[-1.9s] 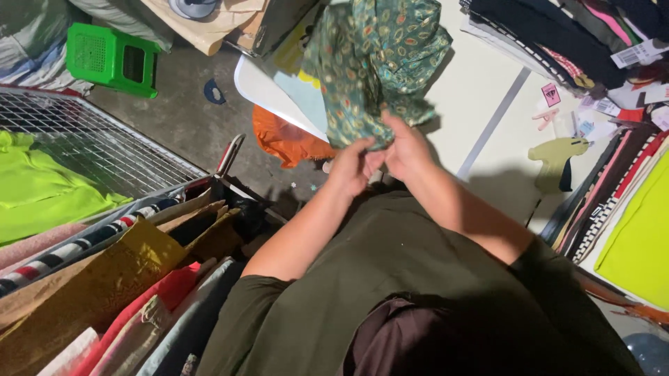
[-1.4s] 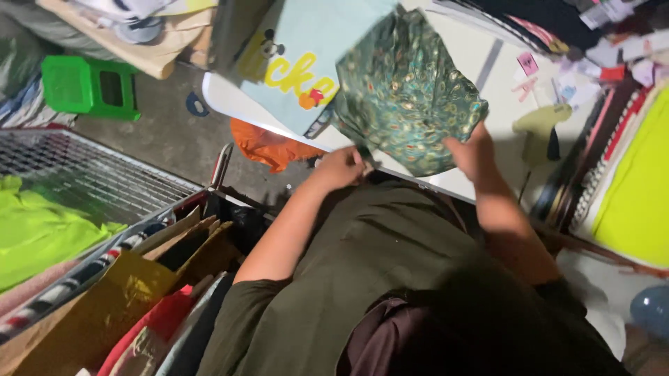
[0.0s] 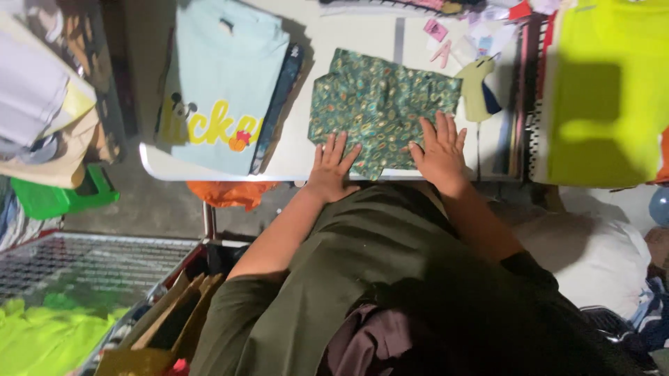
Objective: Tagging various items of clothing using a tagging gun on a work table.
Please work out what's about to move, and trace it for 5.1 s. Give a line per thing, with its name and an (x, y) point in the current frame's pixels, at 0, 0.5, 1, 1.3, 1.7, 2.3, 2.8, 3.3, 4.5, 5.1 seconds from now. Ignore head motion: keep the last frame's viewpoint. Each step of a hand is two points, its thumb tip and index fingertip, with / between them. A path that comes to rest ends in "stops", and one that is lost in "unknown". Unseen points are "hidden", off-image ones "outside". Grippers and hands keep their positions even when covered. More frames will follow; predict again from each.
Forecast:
pale yellow tagging gun: (477, 87) (472, 87) (462, 121) (462, 129) (462, 129) (462, 129) (462, 129) hidden (398, 149) (372, 164)
white barcode tag: hidden hidden hidden hidden hidden hidden (470, 35) (428, 101) (342, 138) (329, 152)
blue and white printed tag: (484, 47) (484, 47) (484, 47) (484, 47) (484, 47) (466, 39) (458, 28) stops
left hand: (358, 190)/(359, 145) (360, 186)/(357, 148) (362, 179)/(353, 144) (367, 184)/(352, 144) (358, 183)/(345, 147) (357, 178)/(347, 147) (354, 179)/(346, 145) (410, 134)/(398, 110) (336, 129)/(333, 127) (322, 145)/(320, 142)
right hand: (411, 146)/(422, 119) (461, 115)/(487, 89) (456, 146)/(479, 126) (474, 101)/(484, 86) (466, 59)/(487, 32) (462, 49)/(474, 30) (466, 43)/(479, 39) (442, 95)/(438, 90) (388, 171)/(372, 158) (355, 181)/(345, 168)

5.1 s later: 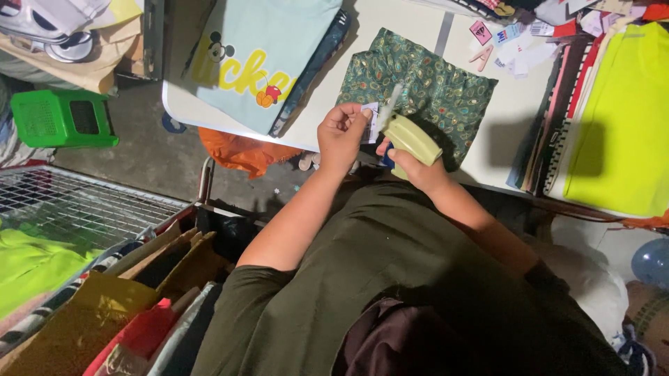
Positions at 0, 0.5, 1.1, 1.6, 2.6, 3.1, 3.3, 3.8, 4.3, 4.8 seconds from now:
green patterned garment: (420, 94) (420, 94) (420, 94) (420, 94) (446, 111) (439, 120) stops
pale yellow tagging gun: (410, 142) (404, 153) (411, 161) (420, 158) (453, 157) (448, 159) stops
white barcode tag: (370, 122) (370, 134) (377, 136) (388, 141) (431, 134) (420, 140) stops
left hand: (366, 113)/(364, 110) (364, 126)/(365, 120) (371, 137)/(372, 134) (379, 136)/(377, 127) (405, 89)/(398, 94) (409, 126)/(405, 114) (409, 128)/(405, 116) (412, 130)/(405, 123) stops
right hand: (393, 152)/(385, 138) (388, 161)/(384, 149) (392, 169)/(387, 166) (406, 163)/(396, 163) (437, 164)/(432, 155) (435, 165)/(426, 154) stops

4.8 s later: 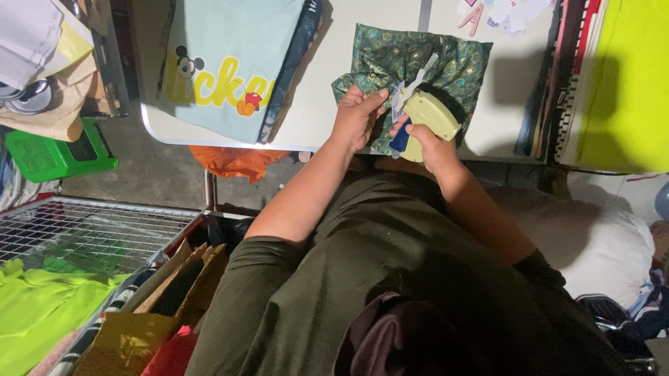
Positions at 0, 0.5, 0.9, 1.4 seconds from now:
white barcode tag: (397, 103) (396, 105) (400, 118) (399, 117)

